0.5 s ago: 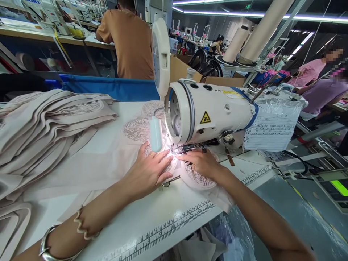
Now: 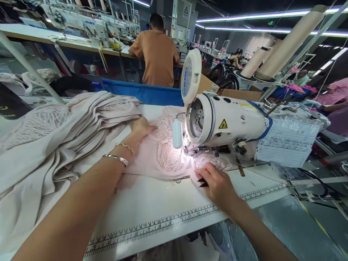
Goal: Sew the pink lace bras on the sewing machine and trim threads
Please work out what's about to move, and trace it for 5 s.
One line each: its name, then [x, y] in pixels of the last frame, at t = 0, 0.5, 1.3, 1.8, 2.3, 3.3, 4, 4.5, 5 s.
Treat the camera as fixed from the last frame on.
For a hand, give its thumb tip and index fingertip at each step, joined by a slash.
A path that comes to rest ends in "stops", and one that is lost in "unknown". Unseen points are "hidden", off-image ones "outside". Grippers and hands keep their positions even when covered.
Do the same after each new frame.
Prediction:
pink lace bra: [142, 123] [114, 115] [128, 194] outside outside hidden outside outside outside
pink lace bra: [184, 162] [191, 167] stops
black-bladed thread snips: [203, 183] [155, 160] [179, 167] outside outside outside outside outside outside
right hand: [203, 174]/[196, 175] [156, 145]/[152, 163] [164, 157]/[158, 182] outside outside outside outside outside outside

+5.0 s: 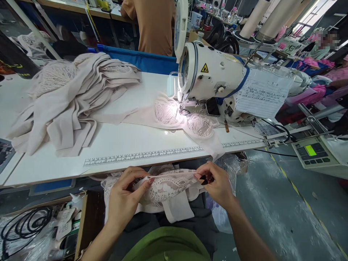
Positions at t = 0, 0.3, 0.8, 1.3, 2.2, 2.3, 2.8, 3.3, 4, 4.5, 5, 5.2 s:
pink lace bra: [167, 190] [168, 190] [176, 199] [182, 194] [188, 191] [186, 192] [185, 192] [183, 195] [177, 197] [179, 203] [164, 186] [171, 157]
black-bladed thread snips: [207, 178] [206, 174] [197, 185] [205, 181] [208, 172] [205, 174] hidden hidden [215, 200] [235, 180] [181, 175] [195, 147]
left hand: [150, 177]/[150, 179] [151, 177]/[150, 179] [177, 204]/[180, 190] [173, 180]/[171, 191] [180, 181]/[174, 187] [186, 185]/[184, 181] [189, 176]/[189, 183] [188, 179]/[183, 191] [173, 161]/[180, 155] [130, 214]/[131, 218] [141, 180]/[154, 179] [174, 138]/[180, 136]
right hand: [196, 173]/[197, 176] [195, 170]/[194, 175] [187, 191]/[188, 194] [190, 188]/[192, 183] [191, 176]/[200, 172] [188, 178]/[197, 172] [201, 165]/[194, 177] [184, 178]/[188, 174] [199, 209]/[206, 212] [221, 187]/[219, 195] [185, 175]/[182, 176] [190, 138]/[188, 138]

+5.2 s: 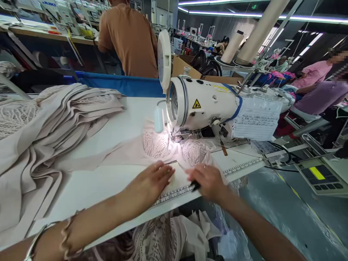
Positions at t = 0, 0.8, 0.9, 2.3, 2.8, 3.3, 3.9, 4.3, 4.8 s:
pink lace bra: [175, 150] [176, 151] [175, 152] [179, 158] [174, 159] [167, 155] [169, 160] [162, 157] [159, 155]
black-bladed thread snips: [195, 186] [186, 151] [186, 152] [183, 146] [183, 153] [185, 154] [189, 156] [187, 156] [186, 156]
left hand: [169, 181]/[176, 175] [162, 156]/[174, 147] [160, 155]/[174, 148] [171, 159]/[174, 147] [161, 154]/[173, 145] [161, 146]/[172, 144] [174, 156]/[179, 156] [170, 148]/[171, 154] [165, 149]/[170, 153]
right hand: [188, 175]/[185, 173] [190, 147]/[175, 145] [190, 148]/[175, 145] [187, 147]/[183, 146] [187, 148]/[176, 147] unknown

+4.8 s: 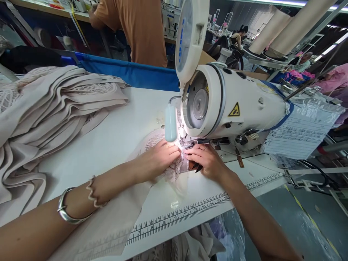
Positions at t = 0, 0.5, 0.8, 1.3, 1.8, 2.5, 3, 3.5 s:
pink lace bra: [166, 163] [167, 154] [167, 150] [165, 145] [161, 142] [156, 134] [145, 125] [145, 128]
black-bladed thread snips: [197, 167] [196, 168] [197, 168] [197, 168] [200, 169] [198, 164] [196, 161] [202, 190]
left hand: [174, 156]/[178, 161] [173, 157]/[182, 157] [174, 157]/[179, 160] [176, 160]/[177, 158] [173, 163]/[184, 163] [167, 149]/[181, 152] [162, 139]/[161, 129] [11, 109]/outside
right hand: [195, 156]/[185, 158] [193, 157]/[184, 158] [196, 156]/[185, 159] [195, 157]/[186, 161] [193, 158]/[188, 163] [201, 154]/[190, 160] [203, 157]/[191, 162] [208, 186]/[189, 184]

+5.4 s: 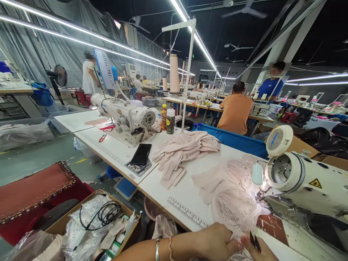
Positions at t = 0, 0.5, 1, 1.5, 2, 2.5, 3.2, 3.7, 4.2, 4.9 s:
pink lace bra: [234, 214] [233, 207] [232, 212] [237, 227] [278, 258] [271, 245] [268, 248] [268, 246] stops
black-bladed thread snips: hidden [244, 234] [235, 241] [257, 252] [295, 240] [271, 217] [262, 218] [259, 219] [258, 219] [262, 218]
left hand: [241, 244]/[231, 259] [242, 234]/[238, 248] [236, 205]/[233, 217] [206, 168]/[205, 163] [262, 253]/[276, 236] [261, 219]/[264, 227] [261, 224]/[257, 215] [258, 223]/[260, 210] [260, 221]/[259, 206] [244, 212]/[256, 220]

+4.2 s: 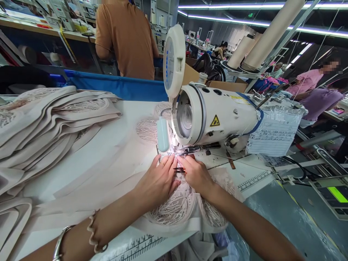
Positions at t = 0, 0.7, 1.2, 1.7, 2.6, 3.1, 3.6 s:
pink lace bra: [189, 199] [188, 196] [185, 190] [186, 186] [185, 180] [186, 176] [186, 176]
black-bladed thread snips: [179, 170] [182, 168] [192, 175] [194, 174] [188, 170] [188, 169] [196, 169]
left hand: [180, 177]/[178, 160] [167, 176]/[178, 174] [175, 181]/[178, 176] [174, 179]/[180, 174] [181, 189]/[178, 169] [180, 187]/[177, 166] [182, 184]/[177, 167]
right hand: [184, 165]/[175, 157] [185, 164]/[177, 161] [191, 172]/[189, 174] [195, 171]/[185, 162] [192, 165]/[178, 162] [192, 162]/[180, 163] [192, 168]/[190, 161]

